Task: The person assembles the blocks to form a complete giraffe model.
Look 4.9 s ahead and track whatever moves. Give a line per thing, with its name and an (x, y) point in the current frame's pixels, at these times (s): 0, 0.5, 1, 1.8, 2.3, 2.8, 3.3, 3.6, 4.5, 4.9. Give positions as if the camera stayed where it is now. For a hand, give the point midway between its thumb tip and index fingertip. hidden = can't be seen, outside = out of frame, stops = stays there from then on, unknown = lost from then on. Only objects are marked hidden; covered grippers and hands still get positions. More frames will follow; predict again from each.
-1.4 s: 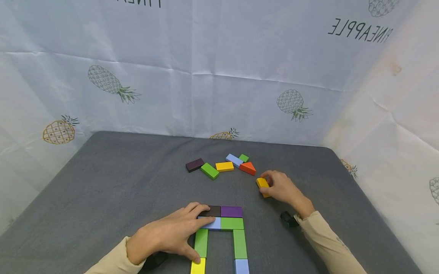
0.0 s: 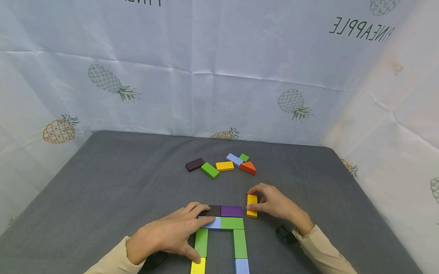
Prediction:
right hand: (248, 204) (246, 208) (245, 210) (245, 209) (244, 200) (238, 189) (232, 179) (227, 174) (221, 172) (223, 175)

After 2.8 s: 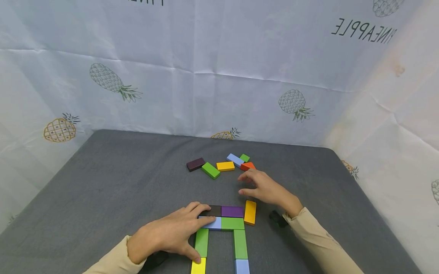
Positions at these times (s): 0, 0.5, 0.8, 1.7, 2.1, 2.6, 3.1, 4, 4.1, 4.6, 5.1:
yellow rectangular block: (226, 166) (226, 166) (226, 166) (226, 168) (228, 173) (232, 174) (239, 178) (249, 186) (249, 186) (252, 190) (252, 191)
right hand: (239, 189) (232, 179) (228, 174) (221, 172) (223, 175) (228, 175) (235, 179) (245, 186) (245, 186) (249, 188) (250, 190)

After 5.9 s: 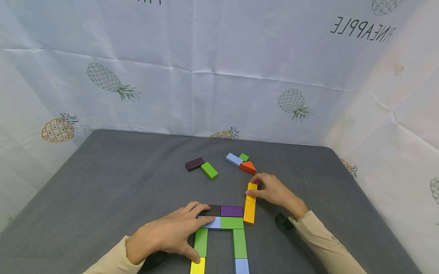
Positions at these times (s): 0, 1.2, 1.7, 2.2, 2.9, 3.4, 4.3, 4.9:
right hand: (249, 191) (249, 195) (249, 192) (244, 185) (223, 175) (212, 172) (209, 175) (209, 176)

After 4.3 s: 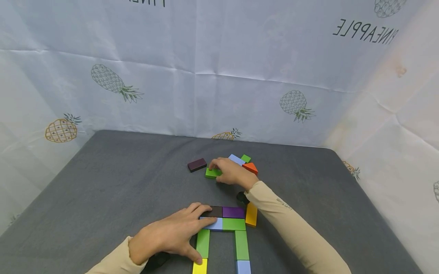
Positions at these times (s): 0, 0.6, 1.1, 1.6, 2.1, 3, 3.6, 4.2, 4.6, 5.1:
green rectangular block: (214, 173) (216, 176) (225, 172) (235, 169) (248, 167) (260, 169) (261, 172) (253, 172) (257, 174) (256, 176)
red-orange triangular block: (251, 167) (251, 167) (251, 167) (251, 167) (251, 167) (251, 167) (251, 167) (242, 168) stops
right hand: (211, 176) (211, 177) (220, 174) (230, 170) (245, 167) (258, 168) (257, 170) (251, 169) (255, 170) (254, 173)

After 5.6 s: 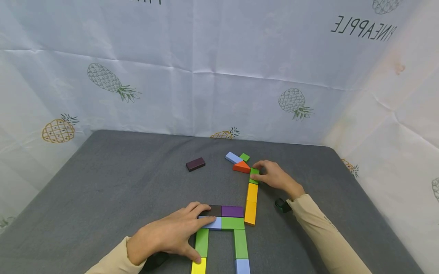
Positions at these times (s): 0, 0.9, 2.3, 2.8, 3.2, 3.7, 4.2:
right hand: (252, 174) (252, 174) (253, 169) (238, 167) (224, 168) (211, 169) (212, 166)

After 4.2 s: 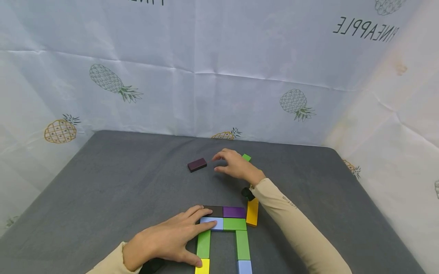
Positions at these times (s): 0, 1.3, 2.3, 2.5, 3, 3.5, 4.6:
light blue rectangular block: hidden (231, 160) (234, 154) (239, 154) (250, 155) (258, 158) (257, 163)
right hand: (213, 167) (227, 162) (230, 157) (236, 156) (247, 156) (256, 158) (256, 160)

